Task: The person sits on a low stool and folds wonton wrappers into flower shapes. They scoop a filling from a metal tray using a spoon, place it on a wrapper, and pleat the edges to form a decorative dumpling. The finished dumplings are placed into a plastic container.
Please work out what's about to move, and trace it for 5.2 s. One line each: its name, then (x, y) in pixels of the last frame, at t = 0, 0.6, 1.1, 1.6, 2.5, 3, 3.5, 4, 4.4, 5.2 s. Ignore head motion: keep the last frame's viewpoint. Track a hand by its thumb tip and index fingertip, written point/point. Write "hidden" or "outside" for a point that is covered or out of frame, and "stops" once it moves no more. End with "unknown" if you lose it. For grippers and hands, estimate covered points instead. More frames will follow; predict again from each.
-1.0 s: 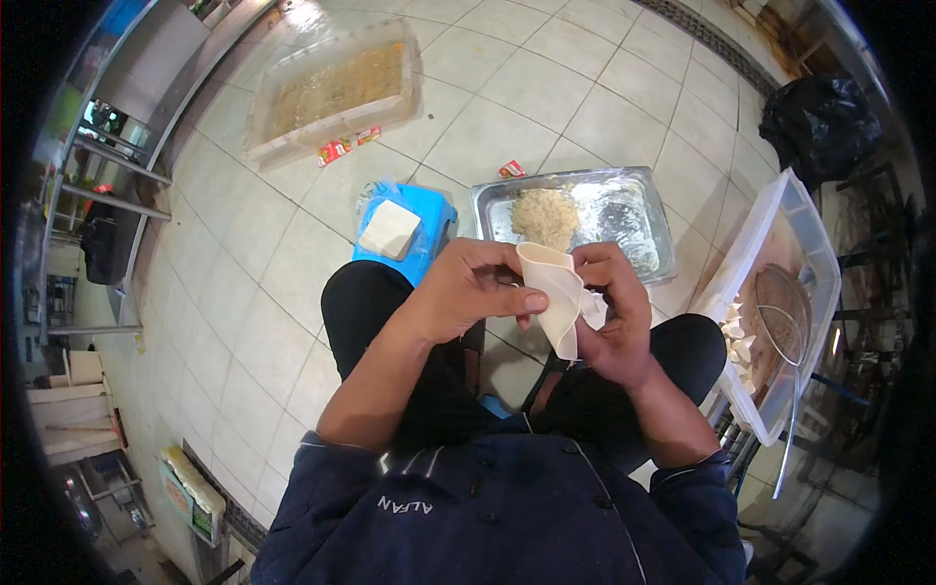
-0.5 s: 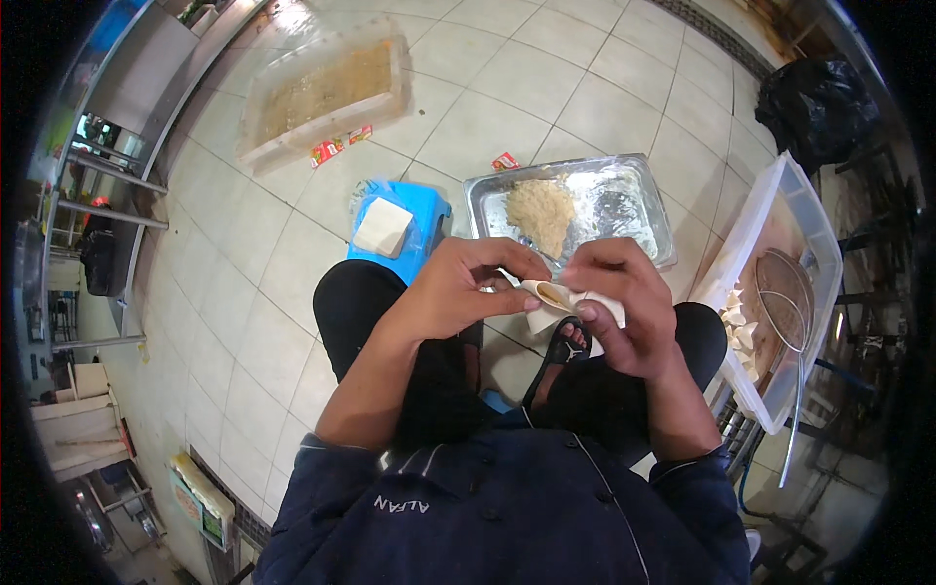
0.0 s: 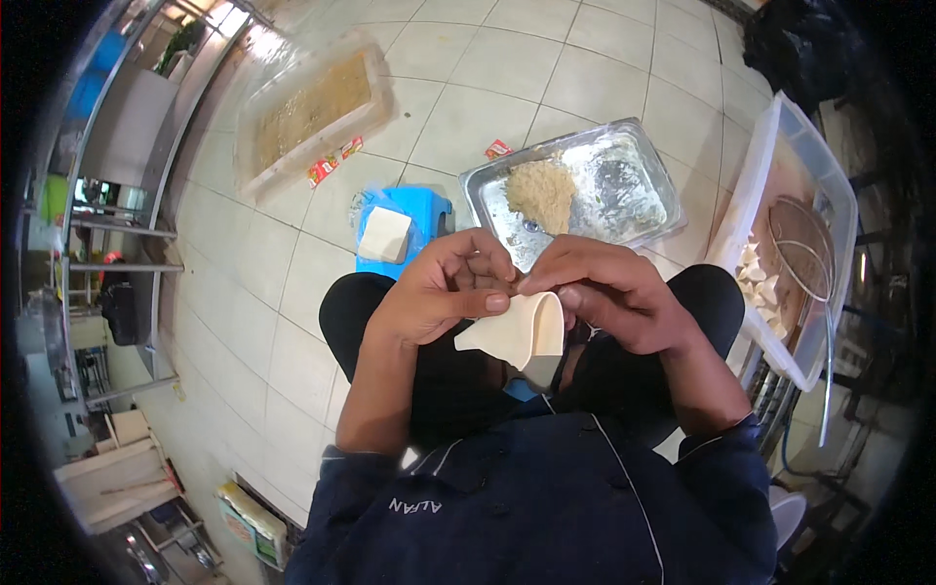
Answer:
pale flower-shaped wonton: (519, 328) (525, 263) (531, 262) (534, 260) (537, 259) (525, 254) (517, 257) (514, 260) (516, 269) (523, 250)
left hand: (501, 300)/(497, 271) (518, 274)/(514, 234) (522, 281)/(510, 247) (522, 271)/(512, 241) (523, 268)/(523, 240) (517, 266)/(518, 233) (518, 260)/(511, 233) (496, 262)/(492, 234) (505, 273)/(504, 246) (501, 259)/(511, 229)
right hand: (570, 300)/(538, 293) (560, 256)/(546, 240) (577, 254)/(565, 228) (602, 231)/(581, 215) (567, 240)/(571, 228) (559, 249)/(570, 226) (546, 265)/(543, 249) (560, 265)/(542, 245) (549, 279)/(533, 262) (544, 280)/(538, 247)

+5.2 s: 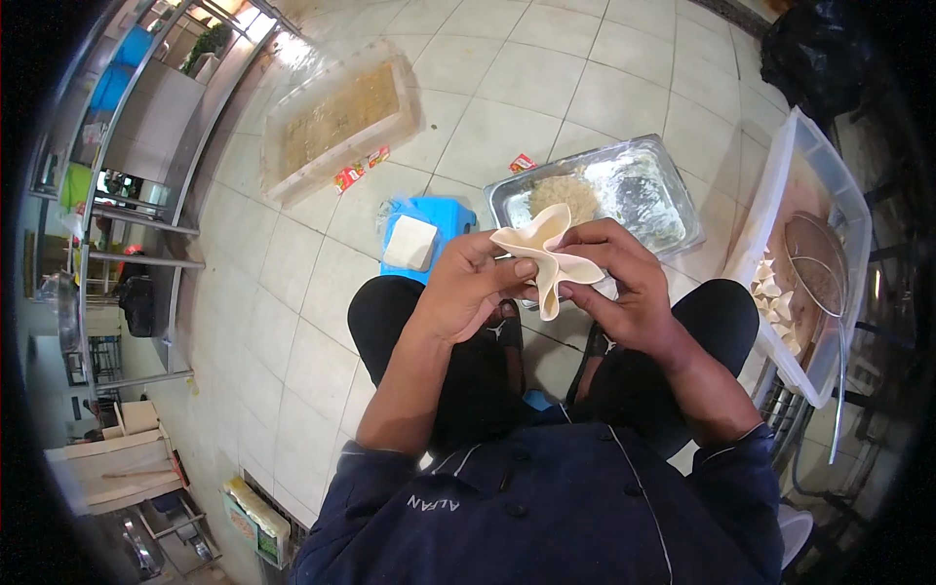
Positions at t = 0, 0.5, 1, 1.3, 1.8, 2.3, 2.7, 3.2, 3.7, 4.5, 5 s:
pale flower-shaped wonton: (547, 259) (551, 259) (552, 276) (552, 288) (551, 286) (560, 284) (554, 283) (564, 273) (757, 334) (790, 330) (800, 329)
left hand: (525, 267)/(536, 238) (534, 277)/(534, 244) (537, 293)/(538, 263) (540, 297)/(541, 272) (536, 291)/(538, 269) (539, 296)/(542, 269) (535, 296)/(535, 272) (554, 285)/(551, 267) (748, 333)/(754, 322) (780, 322)/(792, 310) (748, 542)/(783, 509)
right hand: (567, 287)/(562, 256) (563, 286)/(566, 260) (570, 288)/(573, 268) (578, 296)/(573, 276) (575, 298)/(567, 277) (575, 297)/(569, 278) (574, 298)/(567, 278) (600, 293)/(600, 279) (750, 347)/(760, 329) (805, 339)/(794, 324) (808, 319)/(804, 317)

